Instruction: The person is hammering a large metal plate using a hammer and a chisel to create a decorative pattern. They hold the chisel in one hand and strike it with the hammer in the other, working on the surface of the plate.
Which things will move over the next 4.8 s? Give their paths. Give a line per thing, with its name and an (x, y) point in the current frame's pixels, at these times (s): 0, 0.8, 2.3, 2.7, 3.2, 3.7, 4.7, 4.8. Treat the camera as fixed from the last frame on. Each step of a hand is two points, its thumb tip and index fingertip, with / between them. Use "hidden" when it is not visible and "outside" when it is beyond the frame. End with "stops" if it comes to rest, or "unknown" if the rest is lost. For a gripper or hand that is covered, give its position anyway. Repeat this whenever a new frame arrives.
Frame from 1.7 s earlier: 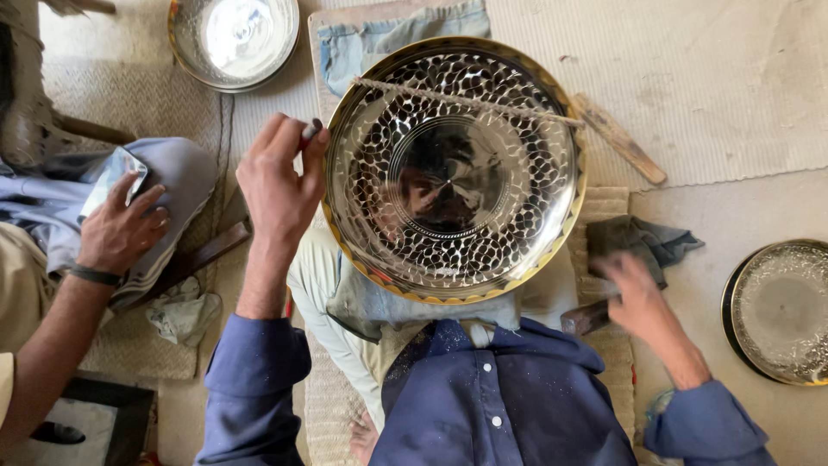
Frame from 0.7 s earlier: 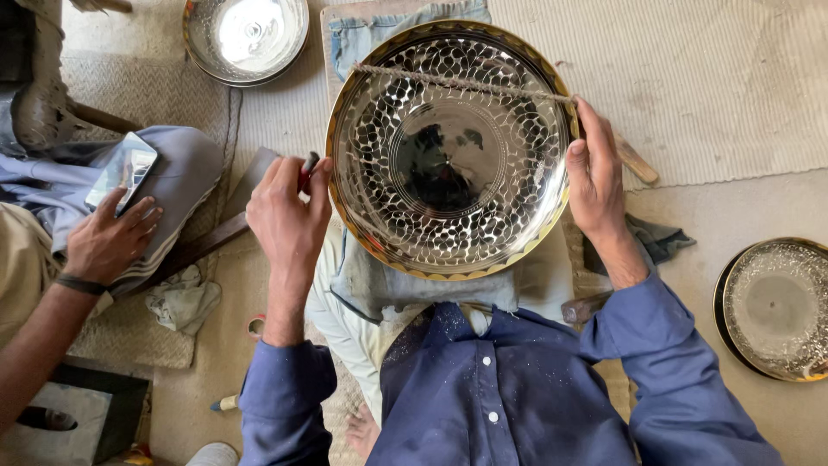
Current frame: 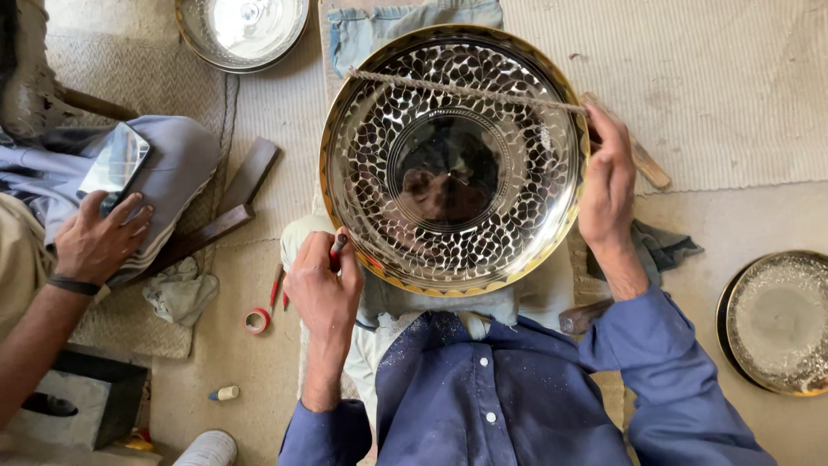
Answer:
large engraved metal plate with gold rim: (454, 160) (458, 165) (443, 182) stops
small red-handled chisel: (336, 250) (346, 94) (429, 211) (464, 200) (470, 202) (473, 205) stops
dark wooden hammering stick: (587, 316) (587, 316) (643, 294) (600, 296) (568, 181) (616, 139) (559, 173) (559, 153)
left hand: (344, 233)/(332, 257) (355, 101)/(350, 74) (442, 218)/(420, 187) (484, 214)/(462, 183) (484, 215)/(465, 186) (481, 217)/(467, 186) stops
right hand: (603, 148)/(593, 106) (549, 187)/(556, 170) (615, 310)/(626, 304) (625, 330)/(611, 270) (636, 309)/(651, 230) (626, 233)/(630, 127) (649, 204)/(578, 135) (646, 203)/(571, 134)

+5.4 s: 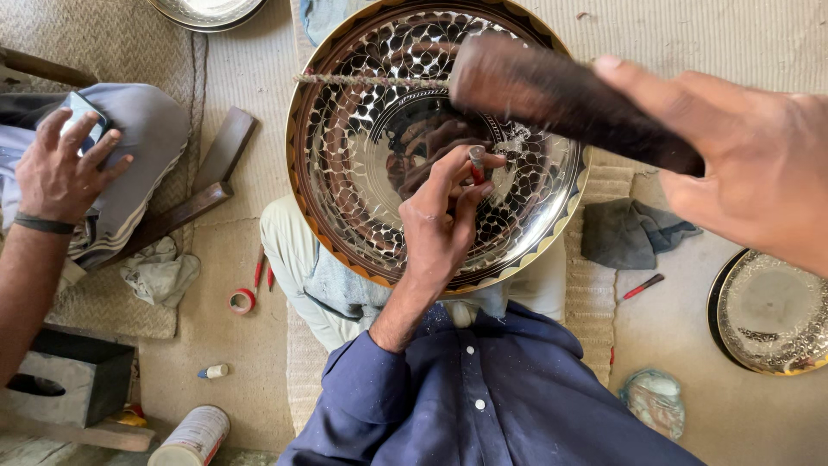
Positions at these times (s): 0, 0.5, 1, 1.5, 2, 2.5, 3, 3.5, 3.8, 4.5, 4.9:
small red-handled chisel: (476, 166) (479, 176) (481, 174) (480, 179) (480, 178) (483, 182) (478, 185) (479, 185) (478, 188) stops
dark wooden hammering stick: (602, 114) (606, 144) (608, 124) (606, 152) (603, 133) (610, 162) (603, 144) (608, 170) (607, 147) (623, 186) (629, 193)
left hand: (481, 185)/(475, 151) (480, 186)/(483, 157) (484, 189)/(479, 155) (480, 192)/(477, 154) (466, 198)/(477, 158) (467, 200)/(484, 165) (470, 202)/(478, 165) (474, 203)/(479, 162) (476, 206)/(479, 167) (470, 209)/(487, 171) (472, 211)/(489, 176)
right hand: (672, 162)/(597, 86) (668, 173)/(605, 86) (676, 173)/(601, 99) (663, 178)/(610, 95) (656, 178)/(598, 103) (646, 188)/(609, 107) (652, 186)/(600, 122) (638, 201)/(602, 120) (643, 198)/(603, 126) (643, 210)/(623, 130) (641, 209)/(621, 136)

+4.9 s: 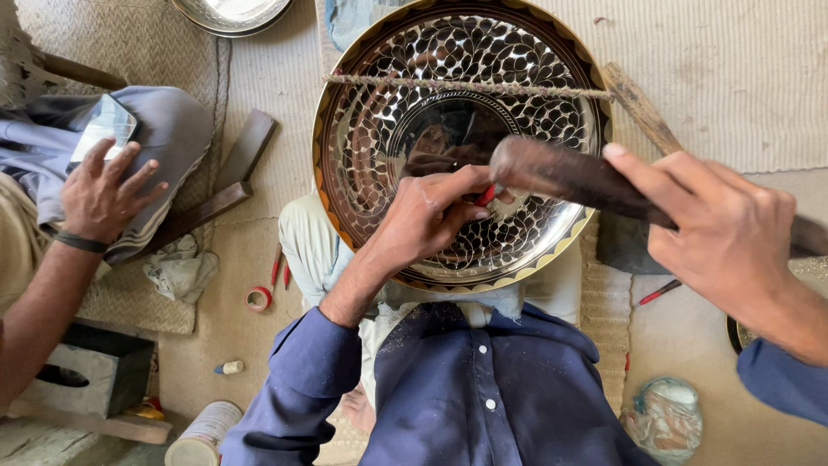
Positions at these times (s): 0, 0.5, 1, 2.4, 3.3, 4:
small red-handled chisel: (488, 194) (488, 196) (483, 199) (482, 204) (485, 208) (487, 211)
dark wooden hammering stick: (640, 195) (635, 164) (638, 209) (625, 231) (635, 213) (602, 244)
left hand: (481, 211)/(499, 176) (479, 215)/(495, 175) (477, 216)/(498, 181) (468, 218)/(499, 185) (474, 225)/(501, 195) (470, 219)/(513, 193)
right hand: (653, 212)/(633, 138) (646, 214)/(645, 134) (640, 224)/(628, 146) (633, 245)/(633, 175) (623, 255)/(648, 183) (619, 276)/(638, 205)

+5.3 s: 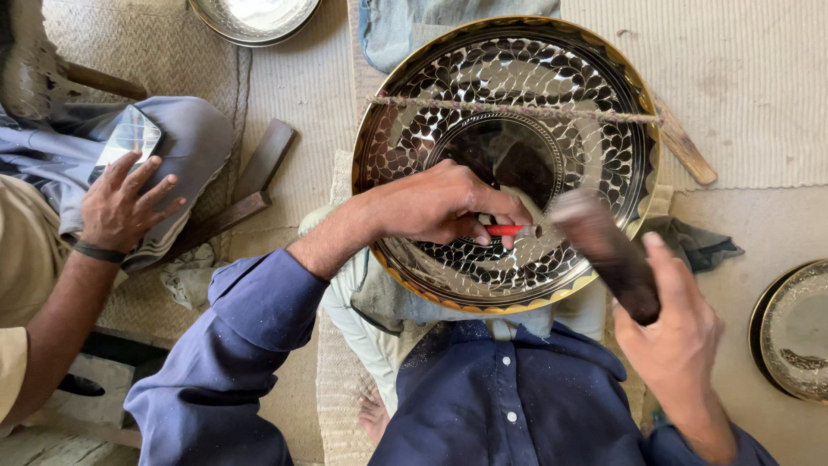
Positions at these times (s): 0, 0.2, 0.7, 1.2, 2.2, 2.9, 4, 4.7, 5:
large engraved metal plate with gold rim: (506, 164) (506, 164) (506, 164) (506, 164) (506, 164) (506, 164) (500, 160) (508, 145) (516, 168)
small red-handled chisel: (510, 230) (506, 227) (506, 229) (503, 219) (498, 225) (502, 225) (349, 127) (356, 158) (374, 244)
dark wooden hammering stick: (618, 269) (614, 268) (639, 255) (700, 264) (643, 255) (669, 264) (626, 341) stops
left hand: (487, 244)/(532, 223) (483, 241)/(527, 218) (484, 242)/(527, 221) (486, 238)/(524, 208) (484, 240)/(524, 218) (481, 235)/(525, 217) (347, 132)/(335, 152) (365, 157)/(346, 181) (385, 235)/(371, 248)
right hand: (614, 301)/(650, 236) (610, 302)/(645, 236) (610, 294)/(648, 233) (637, 292)/(725, 242) (620, 289)/(652, 233) (617, 289)/(675, 236) (657, 170)/(694, 114) (682, 68)/(652, 39) (674, 145)/(669, 92)

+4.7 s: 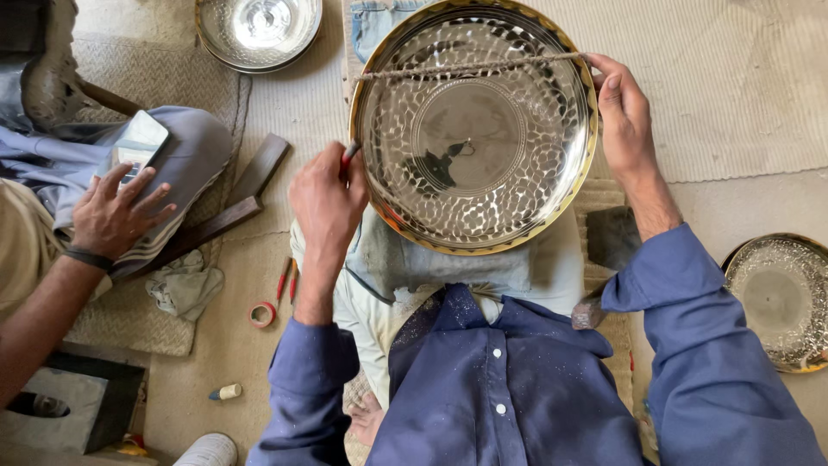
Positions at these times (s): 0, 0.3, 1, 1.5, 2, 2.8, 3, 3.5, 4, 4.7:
small red-handled chisel: (349, 154) (366, 231) (476, 171) (488, 174) (498, 180) (496, 181) (494, 182) (493, 189) (495, 187) (492, 181)
dark wooden hammering stick: (591, 309) (591, 309) (609, 300) (709, 143) (710, 112) (603, 135) (615, 127) (609, 146) (609, 143) (602, 131)
left hand: (357, 153)/(341, 175) (375, 221)/(363, 235) (497, 187)/(479, 157) (495, 191)/(484, 151) (497, 193)/(497, 162) stops
right hand: (607, 73)/(585, 56) (609, 131)/(602, 94) (602, 310)/(609, 282) (665, 229)/(694, 188) (660, 212)/(668, 191) (673, 181)/(609, 108) (681, 171)/(628, 97) (676, 182)/(599, 136) (670, 173)/(594, 132) (642, 188)/(602, 108)

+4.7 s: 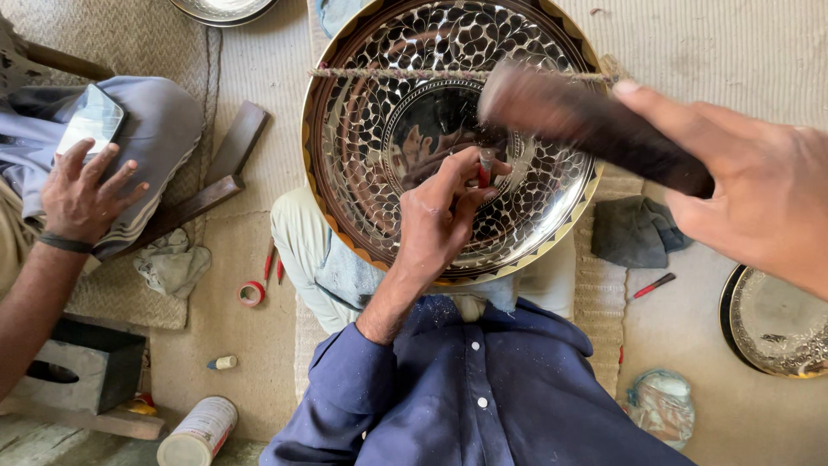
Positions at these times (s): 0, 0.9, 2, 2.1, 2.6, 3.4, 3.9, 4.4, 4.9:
dark wooden hammering stick: (618, 135) (616, 142) (612, 151) (612, 140) (610, 148) (612, 142) (615, 163) (614, 162) (616, 155)
left hand: (487, 189)/(485, 151) (483, 192)/(490, 156) (480, 196)/(491, 164) (480, 193)/(489, 163) (477, 195)/(486, 164) (475, 197)/(485, 164) (470, 197)/(486, 165) (473, 202)/(484, 168) (477, 204)/(482, 171)
right hand: (664, 188)/(625, 87) (660, 176)/(621, 99) (673, 190)/(607, 110) (659, 180)/(626, 87) (664, 189)/(618, 108) (659, 187)/(628, 103) (662, 200)/(629, 114) (663, 189)/(631, 118) (652, 196)/(637, 117)

